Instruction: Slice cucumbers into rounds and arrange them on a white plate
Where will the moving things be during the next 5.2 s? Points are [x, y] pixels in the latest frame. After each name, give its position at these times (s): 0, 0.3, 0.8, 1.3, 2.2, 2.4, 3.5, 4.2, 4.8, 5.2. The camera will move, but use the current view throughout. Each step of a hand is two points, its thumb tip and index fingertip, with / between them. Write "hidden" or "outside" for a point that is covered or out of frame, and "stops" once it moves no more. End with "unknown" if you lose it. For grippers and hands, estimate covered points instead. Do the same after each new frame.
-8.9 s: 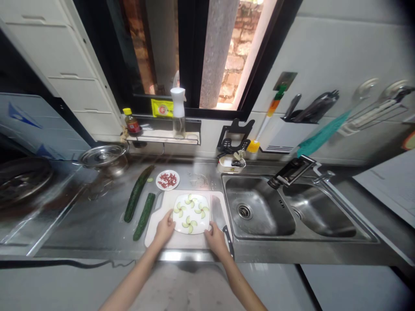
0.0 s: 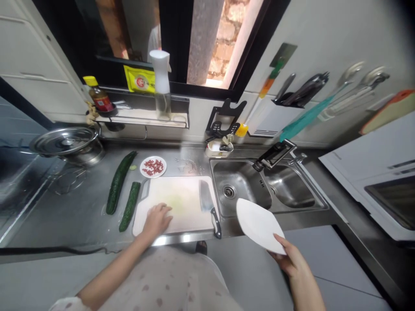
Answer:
empty white square plate: [260, 225] [234, 205] [202, 180] [189, 167] [187, 164] stops
shorter cucumber with a cut end: [130, 206] [130, 206] [130, 206] [130, 206] [130, 206] [130, 206] [130, 206] [128, 203] [157, 203] [158, 204]
left hand: [170, 216]/[172, 210] [193, 209]/[193, 208] [188, 188]/[186, 185] [176, 175]/[177, 172] [170, 173]/[173, 169] [170, 173]/[173, 169] [157, 190]/[158, 186] [137, 196]/[131, 188] [164, 204]/[167, 192] [166, 206]/[171, 193]
right hand: [271, 233]/[272, 224] [245, 211]/[244, 208] [214, 183]/[212, 181] [199, 172]/[199, 169] unknown

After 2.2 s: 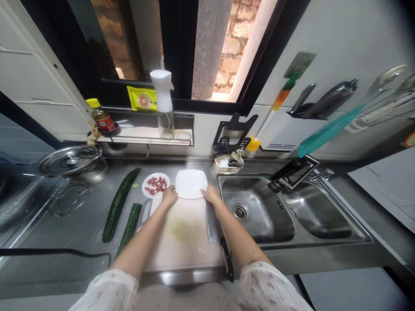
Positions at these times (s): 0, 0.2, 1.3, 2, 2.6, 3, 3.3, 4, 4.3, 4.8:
shorter cucumber with a cut end: [130, 229] [130, 229] [130, 229] [127, 227] [157, 228] [159, 230] [159, 230] [157, 234] stops
cleaver with a black handle: [216, 233] [216, 233] [216, 233] [216, 231] [215, 229] [215, 229] [214, 229] [202, 231] [191, 231] [187, 233]
left hand: [173, 193]/[177, 188] [173, 192]/[176, 187] [157, 215]/[159, 210] [135, 221]/[129, 211] [164, 233]/[168, 217] [167, 235]/[172, 219] [171, 232]/[174, 218] [170, 233]/[174, 220] [172, 231]/[178, 220] [171, 230]/[178, 220]

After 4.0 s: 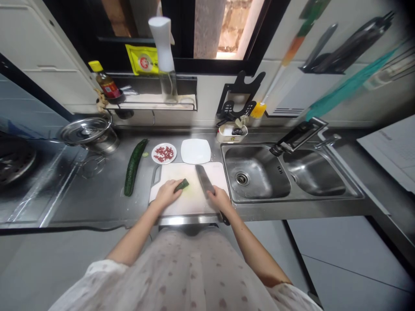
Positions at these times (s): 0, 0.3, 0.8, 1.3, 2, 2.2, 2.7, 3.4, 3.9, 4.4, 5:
cleaver with a black handle: [208, 187] [199, 187] [195, 188] [195, 189] [194, 188] [191, 185] [196, 190] [192, 186] [190, 185] [194, 188] [194, 188]
right hand: [210, 191]/[210, 192] [203, 191]/[202, 192] [200, 193]/[199, 192] [201, 196]/[199, 194] [200, 194]/[197, 193] [196, 190]/[194, 189] [201, 196]/[199, 196] [196, 191]/[194, 190] [194, 189]/[192, 188] [199, 195]/[197, 195] [197, 192]/[195, 193]

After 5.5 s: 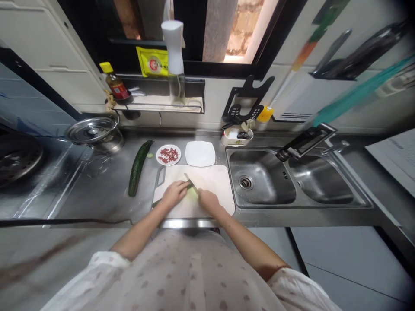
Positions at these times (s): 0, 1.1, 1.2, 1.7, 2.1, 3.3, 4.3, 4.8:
cleaver with a black handle: [197, 190] [194, 186] [195, 189] [199, 194] [193, 187] [207, 196] [208, 193] [211, 193]
left hand: [186, 189]/[191, 183] [185, 189]/[191, 183] [185, 189]/[191, 183] [186, 190]/[191, 183] [186, 190]/[191, 183] [195, 187]/[192, 180] [149, 164]/[148, 160] [153, 165]/[158, 159]
right hand: [201, 195]/[198, 194] [198, 192]/[195, 191] [199, 193]/[197, 192] [204, 200]/[200, 199] [198, 191]/[195, 190] [213, 201]/[210, 189] [219, 202]/[216, 191] [219, 202]/[218, 192]

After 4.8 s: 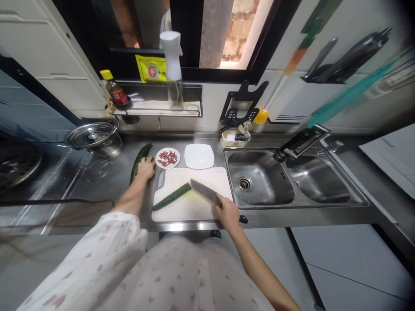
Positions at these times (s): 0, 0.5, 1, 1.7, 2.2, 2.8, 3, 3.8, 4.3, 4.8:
cleaver with a black handle: [210, 195] [209, 195] [208, 195] [201, 193] [198, 194] [198, 194] [198, 195] [198, 196] [194, 190] [197, 195]
left hand: [153, 169]/[157, 162] [150, 166]/[151, 162] [166, 171]/[167, 170] [186, 191]/[189, 187] stops
right hand: [219, 204]/[217, 194] [217, 204]/[216, 195] [215, 201]/[211, 199] [204, 198]/[204, 200] [202, 199]/[202, 200] [203, 201]/[202, 202] [204, 203]/[203, 203] [205, 203]/[202, 203] [199, 196]/[198, 196] [202, 201]/[200, 202]

